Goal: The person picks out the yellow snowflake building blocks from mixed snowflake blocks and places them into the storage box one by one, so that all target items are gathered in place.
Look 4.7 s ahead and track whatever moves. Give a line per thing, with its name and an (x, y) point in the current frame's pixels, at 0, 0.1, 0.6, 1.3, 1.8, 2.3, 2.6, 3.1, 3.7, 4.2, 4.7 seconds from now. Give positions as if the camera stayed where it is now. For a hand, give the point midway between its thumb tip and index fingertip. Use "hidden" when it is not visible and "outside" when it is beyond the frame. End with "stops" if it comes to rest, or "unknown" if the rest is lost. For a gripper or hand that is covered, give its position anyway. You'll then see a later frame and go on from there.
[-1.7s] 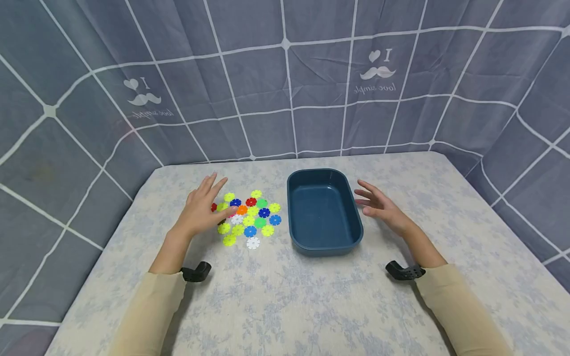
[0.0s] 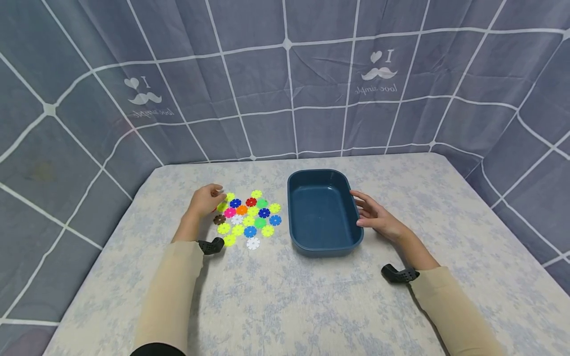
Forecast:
yellow snowflake block: (230, 197) (230, 197) (230, 196) (229, 195) (229, 194) (239, 187) (248, 183) (262, 180) (276, 176) (291, 169) (303, 167)
left hand: (220, 192) (221, 193) (224, 197) (224, 196) (223, 194) (234, 186) (243, 182) (256, 179) (271, 174) (286, 167) (297, 164)

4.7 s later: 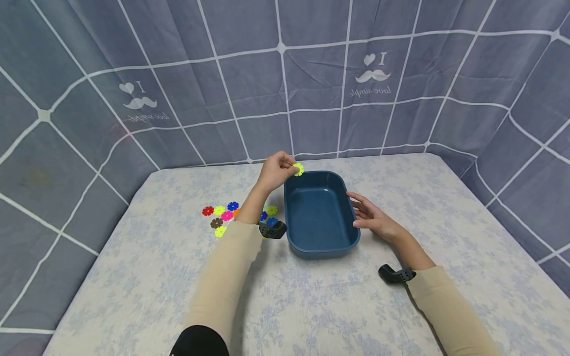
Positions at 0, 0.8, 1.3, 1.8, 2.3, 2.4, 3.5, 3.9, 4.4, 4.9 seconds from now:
yellow snowflake block: (298, 169) (318, 179) (325, 183) (324, 188) (324, 194) stops
left hand: (293, 166) (313, 177) (320, 182) (320, 186) (321, 191) (319, 193) (319, 196) (318, 195) (319, 193) (322, 187)

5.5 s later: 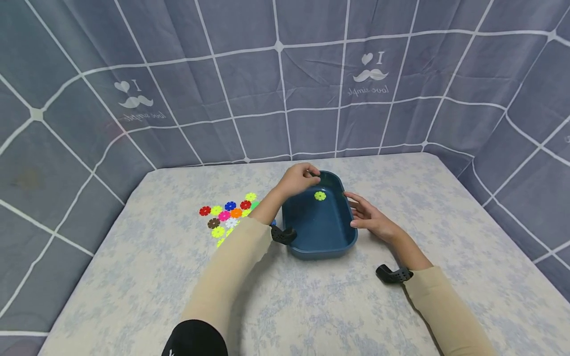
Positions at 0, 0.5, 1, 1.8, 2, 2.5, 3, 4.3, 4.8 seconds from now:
left hand: (317, 177) (303, 173) (282, 171) (244, 186) (235, 189) (218, 198) (211, 204) (211, 209) (210, 210)

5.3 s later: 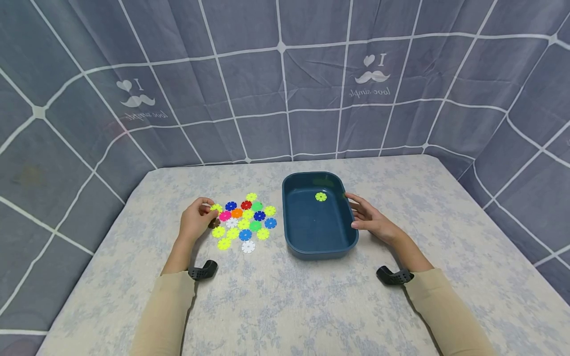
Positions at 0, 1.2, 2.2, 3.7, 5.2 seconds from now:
yellow snowflake block: (216, 208) (221, 203) (246, 189) (287, 188) (324, 181)
left hand: (211, 208) (215, 201) (240, 187) (284, 184) (320, 177)

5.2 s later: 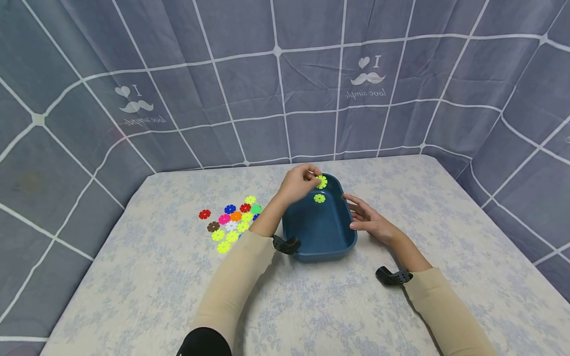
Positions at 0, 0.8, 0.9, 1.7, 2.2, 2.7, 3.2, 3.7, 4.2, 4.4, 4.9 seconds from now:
yellow snowflake block: (322, 182) (324, 194) (324, 195) (320, 206) stops
left hand: (318, 178) (323, 189) (323, 191) (318, 203) (318, 209) (320, 207) (321, 206) (322, 203) (326, 192) (326, 189) (313, 182)

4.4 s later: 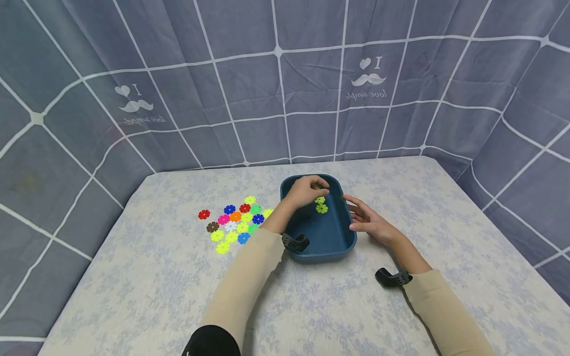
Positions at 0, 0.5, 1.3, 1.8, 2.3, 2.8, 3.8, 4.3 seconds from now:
left hand: (326, 189) (313, 183) (291, 191) (275, 198) (259, 207) (243, 221) (215, 229) (213, 235)

